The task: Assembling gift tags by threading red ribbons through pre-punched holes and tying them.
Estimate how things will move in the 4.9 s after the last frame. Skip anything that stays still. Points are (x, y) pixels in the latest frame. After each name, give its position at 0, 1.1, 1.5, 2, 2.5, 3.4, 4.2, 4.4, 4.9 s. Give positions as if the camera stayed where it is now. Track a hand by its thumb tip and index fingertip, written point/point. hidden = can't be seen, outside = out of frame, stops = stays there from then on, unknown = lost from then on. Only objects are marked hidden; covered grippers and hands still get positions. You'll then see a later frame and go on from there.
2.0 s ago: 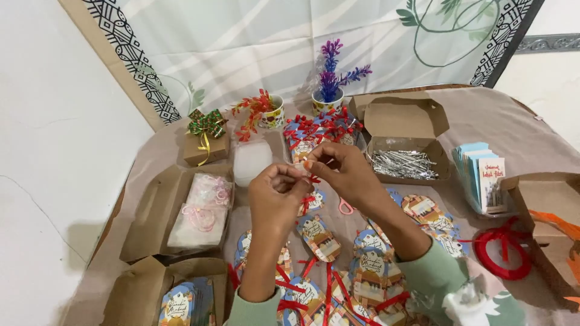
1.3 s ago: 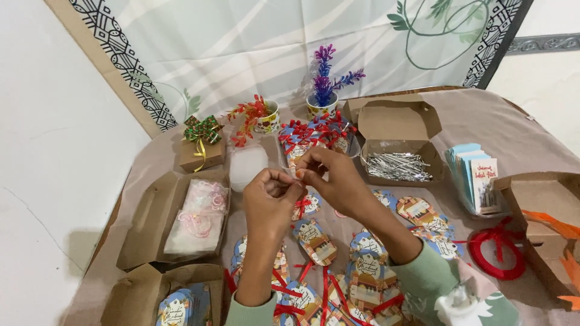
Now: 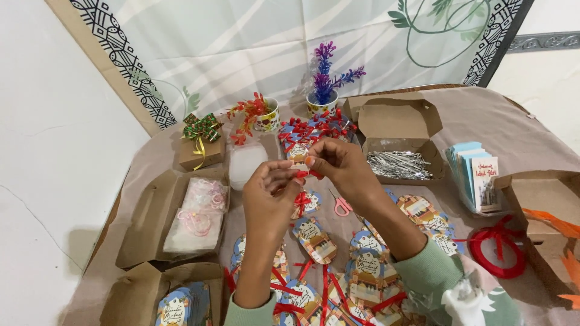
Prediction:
blue and tan gift tag: (314, 240) (314, 240) (314, 240) (323, 246) (322, 210) (301, 164) stops
small red ribbon bow: (306, 174) (309, 170) (307, 171) (318, 162) (316, 169) (305, 183) (305, 182) (305, 182) (307, 177)
left hand: (298, 182)/(292, 163) (301, 176)/(301, 168) (299, 176)/(298, 169) (328, 236)/(307, 234) (320, 203)/(319, 190) (299, 172)/(299, 159) stops
right hand: (307, 159)/(305, 161) (308, 155)/(303, 152) (309, 154)/(304, 154) (317, 148)/(320, 154) (313, 155)/(309, 157) (302, 172)/(299, 174) (300, 171)/(300, 166) stops

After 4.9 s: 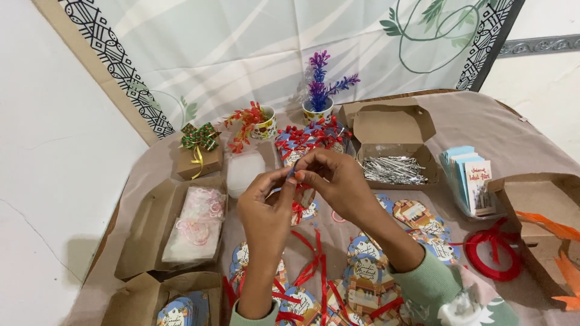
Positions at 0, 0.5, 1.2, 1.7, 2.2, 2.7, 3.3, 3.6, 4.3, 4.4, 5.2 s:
blue and tan gift tag: (293, 174) (291, 177) (302, 193) (301, 197) (301, 198) (305, 198) (305, 200) (310, 198) stops
small red ribbon bow: (302, 185) (293, 185) (296, 178) (300, 174) (302, 171) (304, 171) (306, 173) (309, 173) stops
right hand: (293, 179)/(292, 174) (293, 186)/(289, 172) (294, 179)/(296, 160) (296, 180)/(296, 170) (296, 177)/(292, 170) (299, 178)/(291, 168) (299, 179)/(288, 171) (302, 180)/(294, 174) (304, 179)/(297, 175) stops

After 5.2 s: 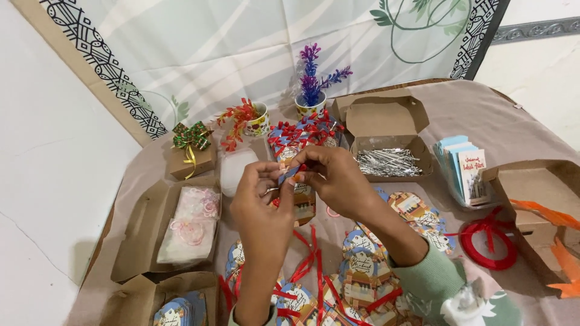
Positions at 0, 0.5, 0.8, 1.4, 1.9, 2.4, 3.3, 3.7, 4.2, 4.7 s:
blue and tan gift tag: (301, 195) (296, 194) (297, 193) (298, 190) (294, 187) (291, 187) (287, 184) (281, 184) (282, 187) (285, 193)
small red ribbon bow: (302, 168) (296, 169) (295, 170) (295, 173) (292, 170) (291, 170) (285, 167) (280, 163) (278, 164) (277, 167)
left hand: (290, 182)/(279, 167) (287, 181)/(283, 165) (290, 182)/(281, 165) (292, 191)/(282, 164) (292, 189)/(284, 174) (296, 189)/(289, 177) (291, 184)/(285, 173) (288, 183)/(279, 173) (287, 184)/(278, 166) (284, 172)/(279, 165)
right hand: (295, 176)/(289, 170) (292, 173)/(285, 169) (293, 173)/(290, 165) (300, 171)/(294, 166) (299, 168)/(296, 165) (296, 168)/(293, 165) (291, 167)/(288, 164) (292, 164)/(293, 148) (287, 166)/(284, 154) (287, 166)/(284, 164)

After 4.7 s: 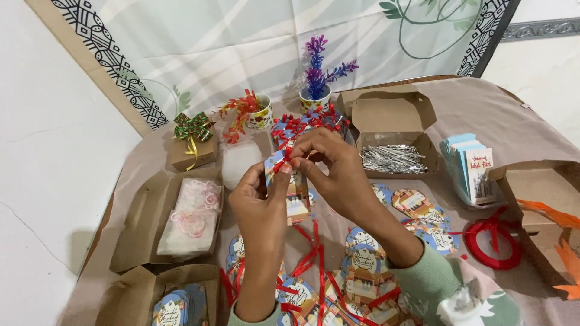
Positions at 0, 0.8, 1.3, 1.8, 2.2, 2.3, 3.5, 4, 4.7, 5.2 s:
blue and tan gift tag: (290, 187) (281, 184) (281, 186) (295, 191) (299, 191) (298, 189) (289, 184) (290, 175) (335, 134) (331, 137)
small red ribbon bow: (283, 160) (276, 160) (276, 161) (294, 173) (301, 177) (299, 175) (293, 171) (289, 162) (334, 121) hidden
silver twist tie: hidden hidden hidden (324, 159) (288, 167) (287, 165) hidden hidden hidden hidden
left hand: (291, 166)/(284, 158) (286, 162)/(279, 159) (283, 165)/(281, 164) (307, 174)/(290, 153) (310, 178)/(296, 156) (308, 178)/(295, 157) (295, 175)/(281, 158) (290, 173)/(277, 165) (336, 207)/(339, 198) (337, 205)/(338, 200)
right hand: (293, 160)/(290, 158) (290, 167)/(285, 164) (295, 164)/(289, 158) (301, 171)/(294, 163) (309, 171)/(302, 172) (308, 169)/(302, 171) (299, 163)/(295, 167) (298, 178)/(299, 180) (353, 137)/(347, 142) (346, 142)/(347, 139)

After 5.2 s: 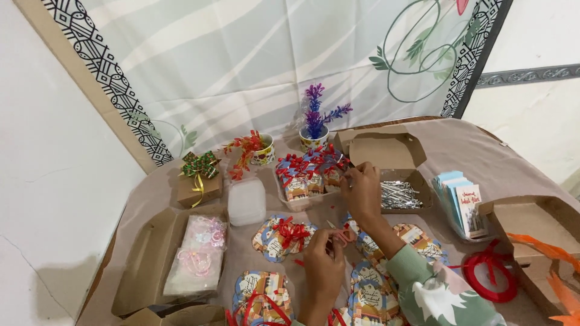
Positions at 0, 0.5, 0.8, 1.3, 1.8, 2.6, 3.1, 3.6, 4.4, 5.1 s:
blue and tan gift tag: (266, 292) (266, 292) (266, 292) (266, 292) (266, 292) (284, 280) (284, 276) (318, 284) (315, 278) (315, 278)
small red ribbon bow: hidden hidden hidden hidden hidden hidden hidden (292, 228) (294, 225) (294, 207)
silver twist tie: hidden hidden hidden hidden hidden (355, 184) (323, 199) (304, 212) (271, 230) (288, 208)
left hand: (338, 239)/(339, 234) (332, 238)/(334, 232) (314, 231)/(318, 226) (325, 296)/(305, 282) (333, 264)/(330, 260) (278, 285)/(265, 255) (265, 263)/(264, 255) (309, 265)/(310, 260) (285, 226)/(281, 223) (294, 215)/(285, 204)
right hand: (344, 177)/(345, 175) (368, 169)/(365, 175) (391, 192)/(387, 197) (387, 183)/(383, 192) (387, 180)/(377, 180) (359, 177)/(353, 177) (333, 204)/(327, 204) (311, 231)/(311, 232) (312, 225)/(312, 224) (303, 210)/(300, 208)

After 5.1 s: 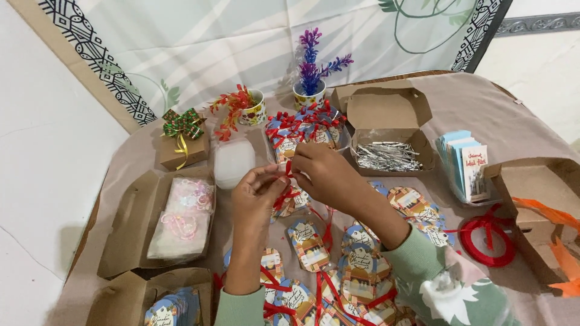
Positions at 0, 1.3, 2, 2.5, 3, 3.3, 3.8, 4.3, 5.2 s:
left hand: (286, 179)/(276, 167) (279, 175)/(266, 165) (281, 173)/(269, 165) (281, 177)/(273, 171) (288, 178)/(281, 173) (286, 180)/(279, 174) (288, 179)/(282, 167) (288, 180)/(281, 168) (289, 181)/(286, 174)
right hand: (296, 174)/(293, 171) (285, 178)/(284, 164) (284, 181)/(283, 165) (286, 186)/(281, 174) (294, 178)/(284, 176) (291, 179)/(280, 172) (285, 168)/(280, 166) stops

